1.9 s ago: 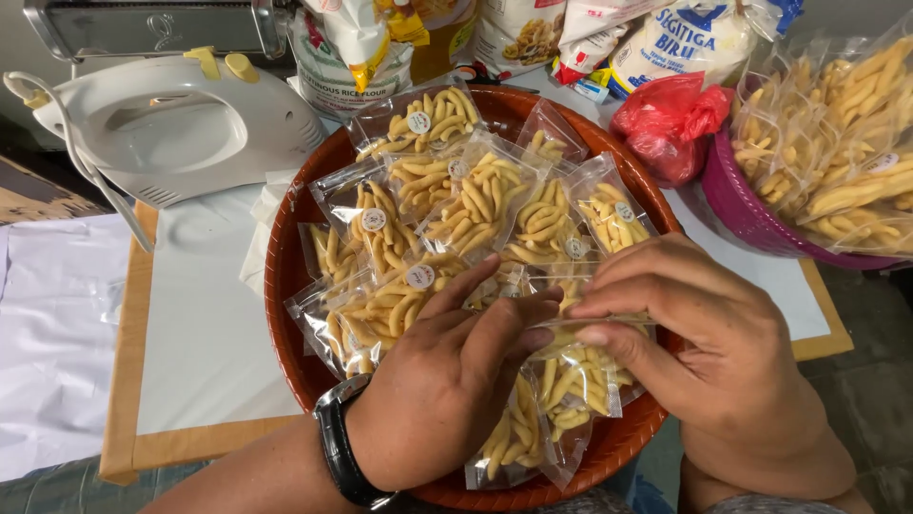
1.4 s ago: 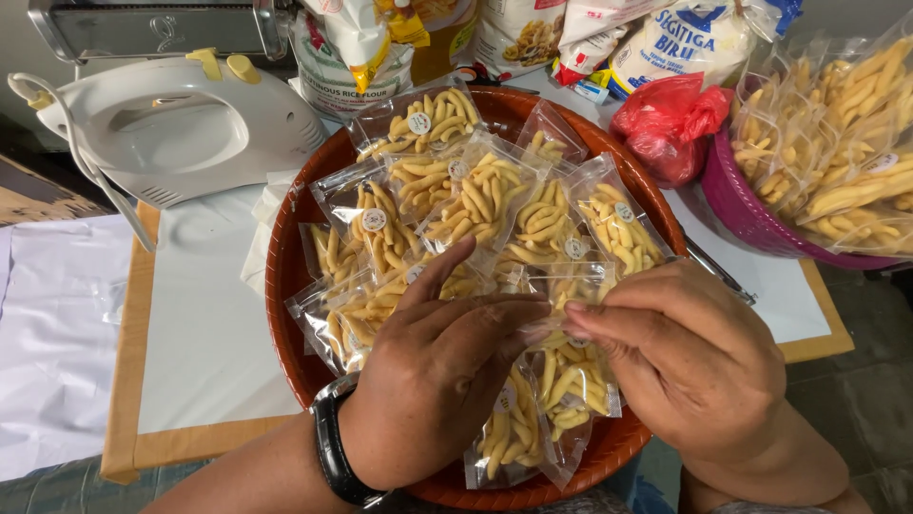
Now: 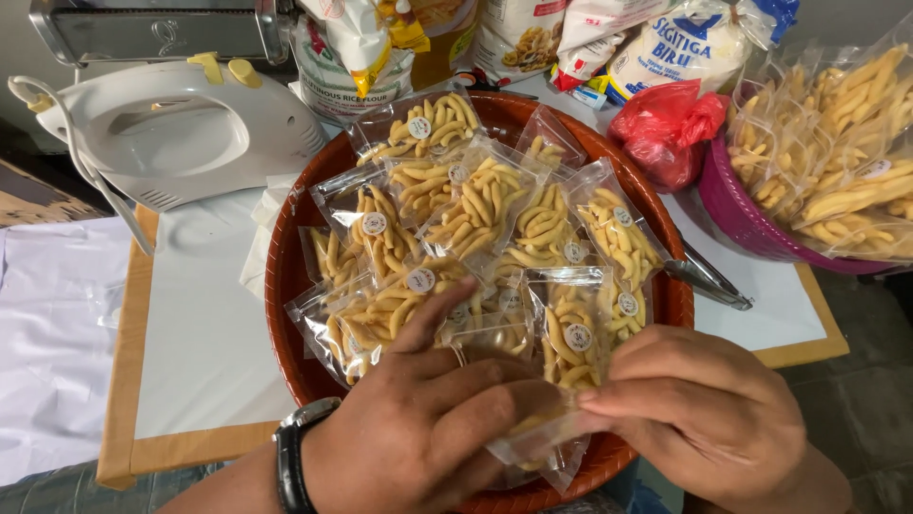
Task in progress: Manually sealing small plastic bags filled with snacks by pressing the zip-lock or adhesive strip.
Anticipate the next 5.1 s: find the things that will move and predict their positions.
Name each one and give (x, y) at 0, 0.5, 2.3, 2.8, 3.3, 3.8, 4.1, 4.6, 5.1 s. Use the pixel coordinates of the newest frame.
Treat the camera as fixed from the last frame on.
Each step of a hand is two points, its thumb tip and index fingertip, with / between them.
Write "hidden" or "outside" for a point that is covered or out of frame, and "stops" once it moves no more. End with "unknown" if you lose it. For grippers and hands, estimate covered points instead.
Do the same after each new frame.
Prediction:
clear bag of yellow snack sticks: (531, 417) (331, 247) (323, 251) stops
clear bag of yellow snack sticks: hidden hidden (764, 124) (546, 340) (550, 357) (545, 366) (545, 362) (551, 362) (559, 363)
left hand: (521, 437)/(548, 398) (359, 215)/(298, 99) (487, 324)/(483, 206) (550, 370)/(531, 339) (542, 350)/(513, 354) (543, 354)/(515, 358) (541, 355)/(519, 363) (543, 357)/(542, 353) (547, 361)/(559, 350)
right hand: (578, 416)/(581, 388) (611, 326)/(621, 278) (834, 151)/(823, 171) (610, 340)/(597, 340) (600, 341)/(594, 326) (594, 345)/(595, 320) (599, 337)/(590, 317) (609, 332)/(599, 328) (597, 338)/(585, 338)

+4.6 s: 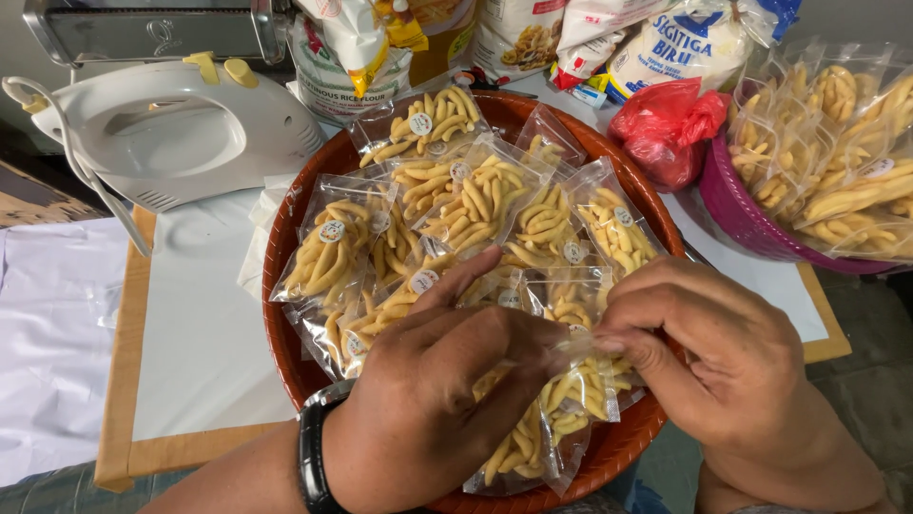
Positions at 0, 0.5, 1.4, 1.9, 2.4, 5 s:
clear bag of yellow snack sticks: (553, 364) (562, 365) (557, 365) (559, 370) (553, 369) (520, 230)
left hand: (545, 360)/(544, 355) (550, 364)/(561, 352) (558, 362)/(559, 356) (545, 364)/(555, 361) (547, 359)/(544, 353) (509, 326)/(502, 240)
right hand: (611, 333)/(601, 329) (599, 339)/(588, 339) (597, 351)/(583, 340) (593, 355)/(583, 345) (582, 357)/(580, 345) unknown

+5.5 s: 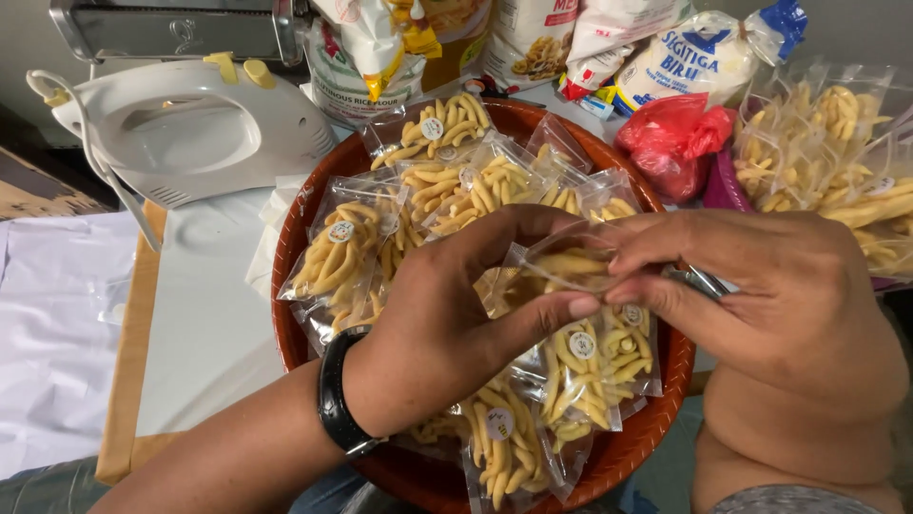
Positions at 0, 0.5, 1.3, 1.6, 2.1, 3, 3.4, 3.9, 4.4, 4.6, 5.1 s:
clear bag of yellow snack sticks: (549, 278) (522, 277) (521, 287) (521, 288) (521, 290) (525, 308) (547, 310) (562, 338) (560, 368) (555, 381) (561, 391)
left hand: (587, 309)/(575, 230) (555, 281)/(551, 246) (549, 282)/(543, 261) (548, 284)/(544, 267) (550, 285)/(552, 276) (564, 311)/(559, 279) (541, 298)/(545, 315) (530, 323)/(555, 331) (545, 383)/(549, 385) (531, 404)/(543, 414) (535, 407)/(549, 427)
right hand: (622, 289)/(614, 273) (575, 269)/(587, 251) (561, 272)/(568, 258) (562, 269)/(570, 262) (571, 274)/(573, 271) (597, 296)/(588, 284) (595, 293)/(584, 292) (592, 326)/(582, 318) (604, 373)/(590, 350) (585, 398)/(592, 362) (609, 390)/(602, 368)

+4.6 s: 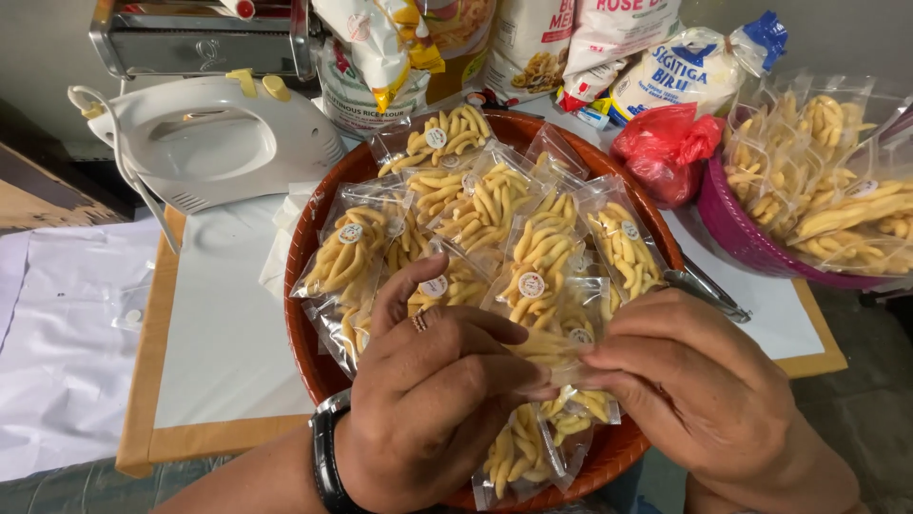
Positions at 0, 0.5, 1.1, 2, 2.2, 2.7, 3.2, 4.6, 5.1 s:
clear bag of yellow snack sticks: (551, 357) (556, 366) (556, 359) (556, 380) (540, 361) (416, 204) (395, 186) stops
clear bag of yellow snack sticks: hidden hidden hidden hidden hidden hidden hidden (569, 318) (550, 320)
left hand: (528, 373)/(539, 384) (532, 378)/(545, 397) (522, 371)/(539, 392) (525, 389)/(547, 412) (517, 402)/(546, 420) (439, 244)/(419, 256) (432, 265)/(422, 241) (591, 372)/(554, 290) (573, 348)/(552, 291)
right hand: (581, 379)/(586, 344) (603, 370)/(596, 349) (596, 367)/(601, 351) (608, 393)/(610, 363) (595, 398)/(613, 381) (591, 350)/(590, 291) (882, 200)/(868, 169) (648, 318)/(642, 310) (615, 340)/(604, 340)

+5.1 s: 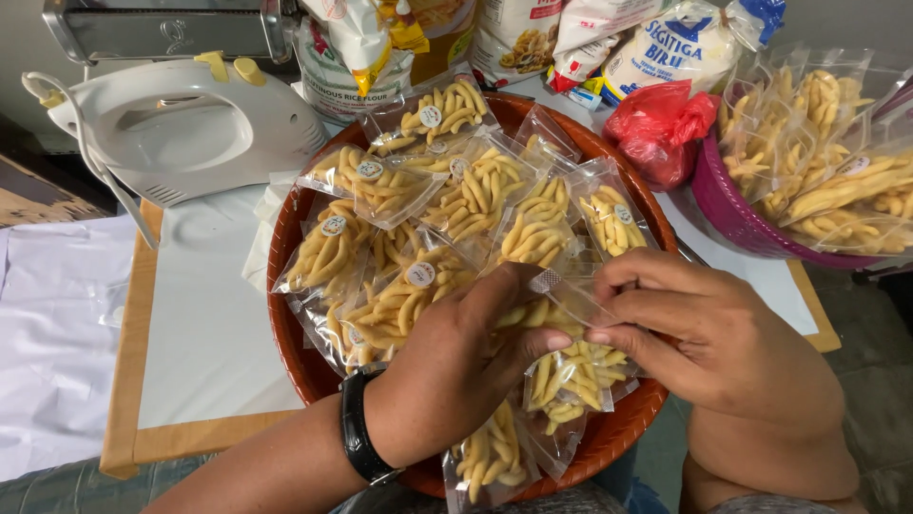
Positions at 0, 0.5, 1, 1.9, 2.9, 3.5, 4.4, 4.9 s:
clear bag of yellow snack sticks: (542, 314) (529, 319) (527, 319) (549, 342) (583, 373) (589, 374) (594, 156) (594, 156)
left hand: (565, 343)/(544, 284) (563, 333)/(545, 287) (555, 326)/(542, 310) (554, 336)/(570, 330) (566, 386)/(587, 367) (555, 405)/(570, 393) (473, 309)/(477, 271) (464, 307)/(478, 279)
right hand: (609, 333)/(597, 332) (599, 316)/(599, 305) (591, 306)/(584, 301) (593, 330)/(591, 327) (612, 368)/(605, 356) (614, 365)/(604, 348) (676, 219)/(678, 180) (768, 178)/(770, 181)

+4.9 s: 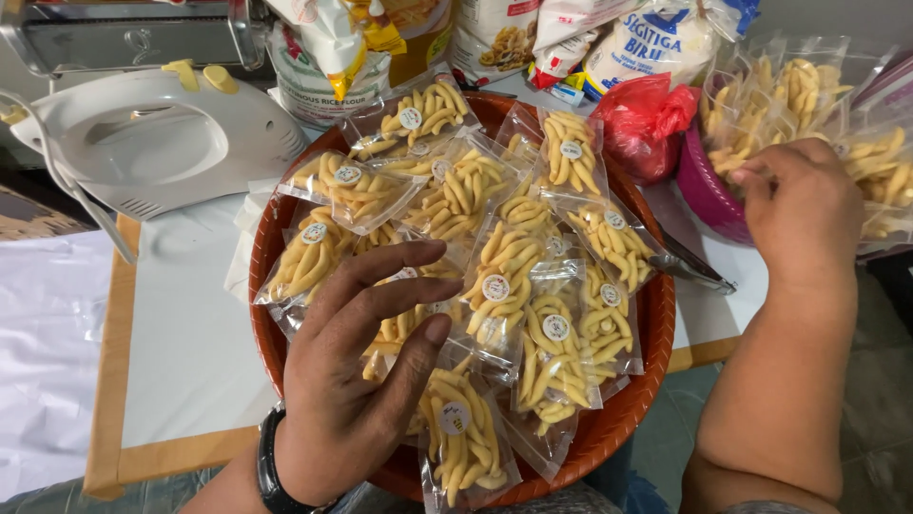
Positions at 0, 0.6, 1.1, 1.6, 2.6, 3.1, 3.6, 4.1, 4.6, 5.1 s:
clear bag of yellow snack sticks: (756, 150) (573, 308) (510, 341) (518, 346) (529, 360) (522, 365) (528, 384) (508, 402) (455, 128) (430, 136)
left hand: (435, 318)/(449, 288) (534, 358)/(503, 254) (541, 360)/(527, 306) (528, 355)/(528, 332) (517, 360)/(533, 342) (503, 362)/(519, 362) (507, 403)/(538, 393) (516, 453)/(512, 451) (356, 184)/(354, 117) (424, 115)/(424, 151)
right hand: (748, 170)/(750, 173) (660, 300)/(667, 290) (573, 329)/(576, 309) (567, 321)/(559, 319) (572, 336)/(560, 335) (555, 348)/(544, 341) (555, 389)/(551, 372) (572, 405)/(565, 385) (511, 119)/(490, 108) (496, 177)/(471, 152)

